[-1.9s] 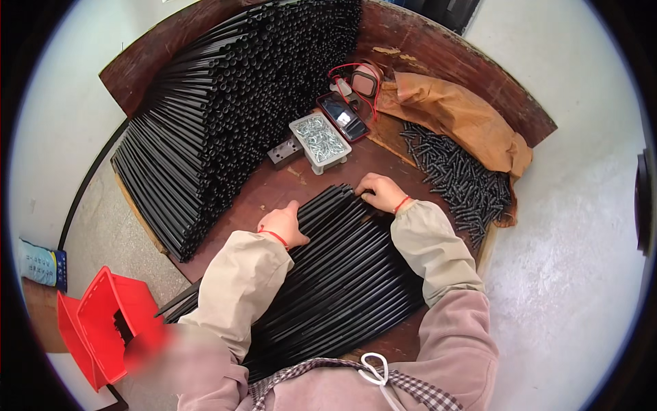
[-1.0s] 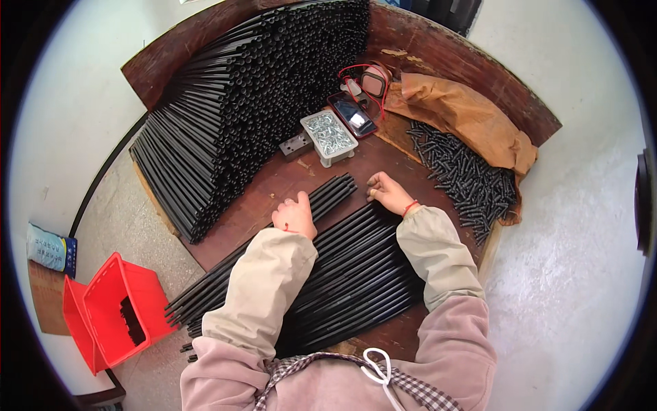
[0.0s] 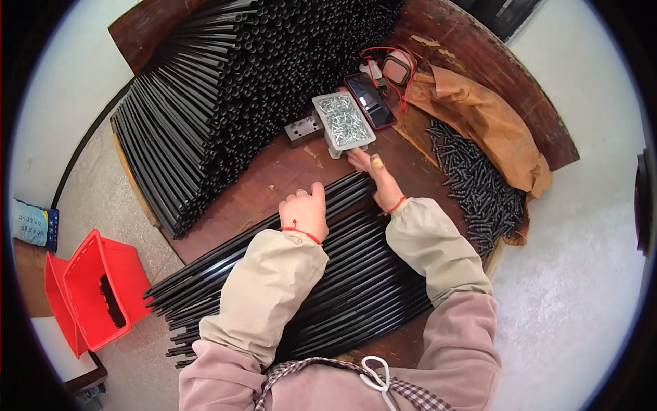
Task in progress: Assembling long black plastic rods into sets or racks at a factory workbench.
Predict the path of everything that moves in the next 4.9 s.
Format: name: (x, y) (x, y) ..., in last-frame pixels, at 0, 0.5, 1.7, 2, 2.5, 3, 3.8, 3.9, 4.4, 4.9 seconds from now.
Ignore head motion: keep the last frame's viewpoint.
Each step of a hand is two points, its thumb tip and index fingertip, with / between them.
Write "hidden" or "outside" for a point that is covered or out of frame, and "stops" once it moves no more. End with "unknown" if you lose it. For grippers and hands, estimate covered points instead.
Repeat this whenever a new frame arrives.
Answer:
bundle of long black rods: (272, 228) (269, 227) (218, 215) (57, 286) (125, 157) (159, 129) (162, 132) (168, 134) (179, 143) (184, 145)
left hand: (306, 214)/(310, 197) (309, 212)/(312, 195) (249, 205)/(238, 155) (63, 243)/(52, 203) (154, 163)/(151, 156) (185, 141)/(189, 131) (157, 124)/(147, 108) (170, 117)/(155, 109) (173, 121)/(160, 111) (177, 123)/(168, 111)
right hand: (379, 153)/(351, 151) (374, 155)/(353, 153) (319, 99)/(271, 82) unknown

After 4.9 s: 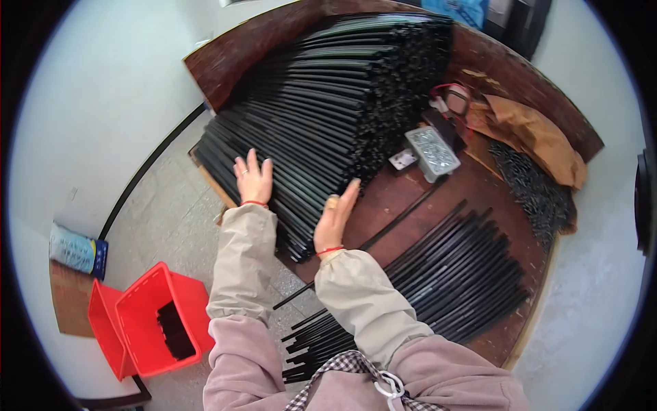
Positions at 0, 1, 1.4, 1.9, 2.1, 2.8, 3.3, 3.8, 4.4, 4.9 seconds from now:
handful of small black plugs: hidden (494, 154) (486, 147) (468, 178) (459, 187) (460, 194) (459, 193) (459, 181) (451, 201) (466, 179)
left hand: (264, 163)/(250, 152) (422, 240)/(421, 224) (412, 231)/(415, 217) (424, 217)/(427, 208) (424, 217)/(425, 210) (422, 225)/(416, 220) (421, 224)/(413, 218) (417, 221)/(409, 217) (416, 235)/(402, 232) (421, 233)/(408, 229)
right hand: (328, 200)/(349, 183) (486, 161)/(491, 151) (478, 155)/(482, 144) (467, 188)/(463, 181) (460, 190)/(454, 183) (465, 196)/(461, 190) (458, 197)/(455, 192) (459, 180)/(453, 175) (454, 209)/(443, 200) (469, 179)/(462, 171)

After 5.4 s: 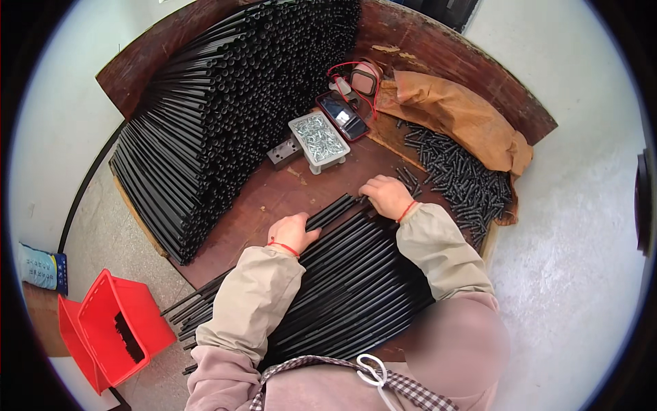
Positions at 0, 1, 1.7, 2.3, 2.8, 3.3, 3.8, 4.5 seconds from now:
handful of small black plugs: (368, 196) (374, 200) (371, 198) (387, 179) (372, 190) (376, 190) (373, 189) (384, 195)
left hand: (314, 232)/(303, 228) (322, 241)/(311, 233) (321, 237)/(313, 226) (308, 246)/(297, 239) (311, 235)/(299, 229) (313, 235)/(301, 229) (312, 235)/(303, 228) (317, 242)/(309, 234)
right hand: (370, 193)/(365, 190) (377, 204)/(371, 199) (372, 205)/(365, 199) (390, 186)/(389, 179) (373, 194)/(370, 187) (379, 193)/(373, 186) (374, 195)/(366, 187) (388, 197)/(381, 188)

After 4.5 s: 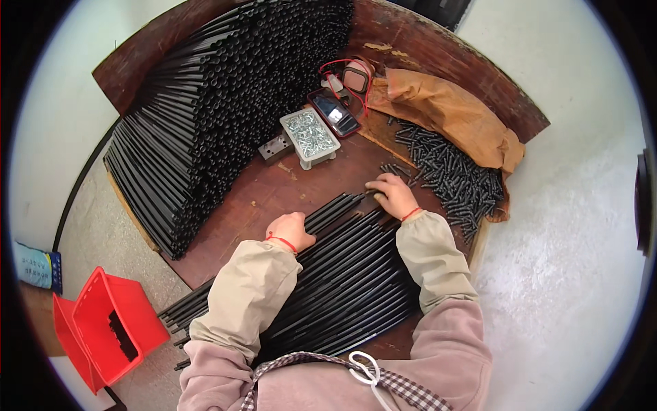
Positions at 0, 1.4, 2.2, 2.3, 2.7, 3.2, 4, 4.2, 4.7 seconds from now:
bundle of long black rods: (271, 247) (274, 246) (270, 243) (271, 239) (270, 241) (281, 243) (292, 245) stops
handful of small black plugs: (374, 191) (388, 169) (366, 189) (364, 186) (361, 183) (370, 180) (386, 207) (385, 205) (380, 200)
left hand: (306, 237)/(299, 230) (307, 238)/(294, 228) (298, 244)/(289, 233) (298, 236)/(289, 227) (298, 237)/(289, 226) (308, 239)/(304, 226) (320, 243)/(313, 226) (321, 245)/(314, 228) (317, 243)/(309, 227)
right hand: (378, 193)/(371, 184) (381, 183)/(380, 169) (372, 195)/(368, 190) (368, 191)/(364, 186) (362, 186)/(356, 180) (375, 179)/(369, 174) (389, 208)/(384, 201) (386, 210)/(379, 204) (383, 206)/(376, 196)

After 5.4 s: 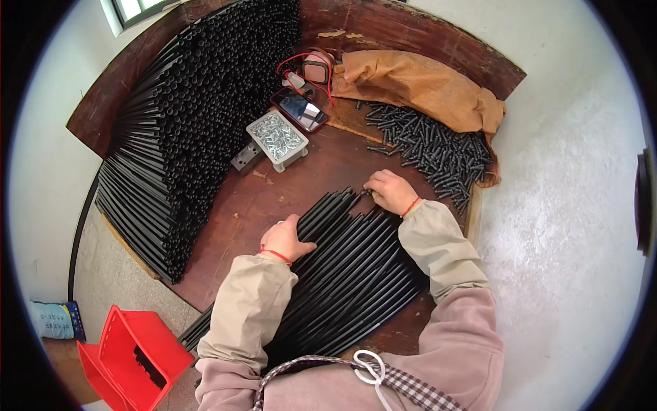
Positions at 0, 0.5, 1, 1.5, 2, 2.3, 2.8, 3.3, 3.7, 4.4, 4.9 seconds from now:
bundle of long black rods: (277, 253) (278, 251) (279, 250) (280, 255) (279, 252) (278, 249) (264, 262) (266, 262) (267, 262) (272, 265) (276, 266)
handful of small black plugs: (368, 191) (365, 190) (366, 190) (362, 184) (363, 177) (363, 177) (350, 202) (375, 154) (368, 189) (356, 199) (366, 207)
left hand: (306, 245)/(296, 229) (309, 247)/(297, 233) (307, 247)/(296, 234) (305, 248)/(295, 234) (302, 247)/(292, 231) (301, 245)/(291, 230) (288, 262)/(281, 246) (289, 258)/(281, 236) (293, 260)/(288, 234) unknown
right hand: (376, 194)/(370, 190) (371, 193)/(364, 189) (368, 192)/(362, 187) (366, 189)/(359, 185) (363, 185)/(359, 182) (361, 190)/(358, 185) (358, 204)/(350, 199) (372, 165)/(366, 155) (373, 192)/(369, 186) (357, 208)/(348, 201) (370, 208)/(361, 206)

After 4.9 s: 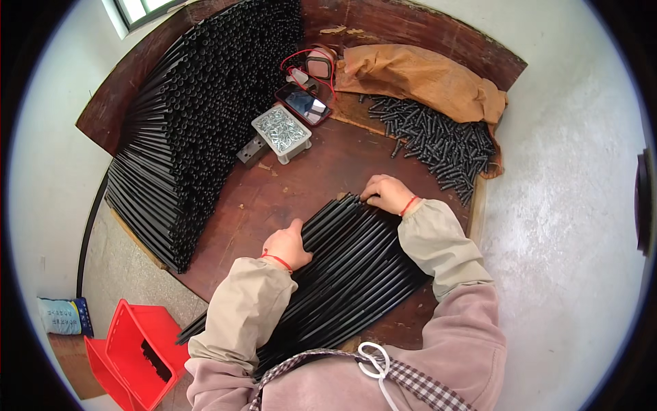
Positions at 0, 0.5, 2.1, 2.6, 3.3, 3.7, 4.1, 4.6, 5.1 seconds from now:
handful of small black plugs: (369, 197) (390, 165) (379, 187) (374, 186) (375, 189) (374, 180) (370, 194) (366, 200) (371, 197)
right hand: (372, 199)/(363, 197) (388, 171)/(382, 161) (379, 195)/(372, 189) (377, 189)/(370, 185) (377, 190)/(369, 186) (378, 184)/(374, 174) (375, 195)/(367, 191) (369, 202)/(363, 198) (374, 203)/(368, 199)

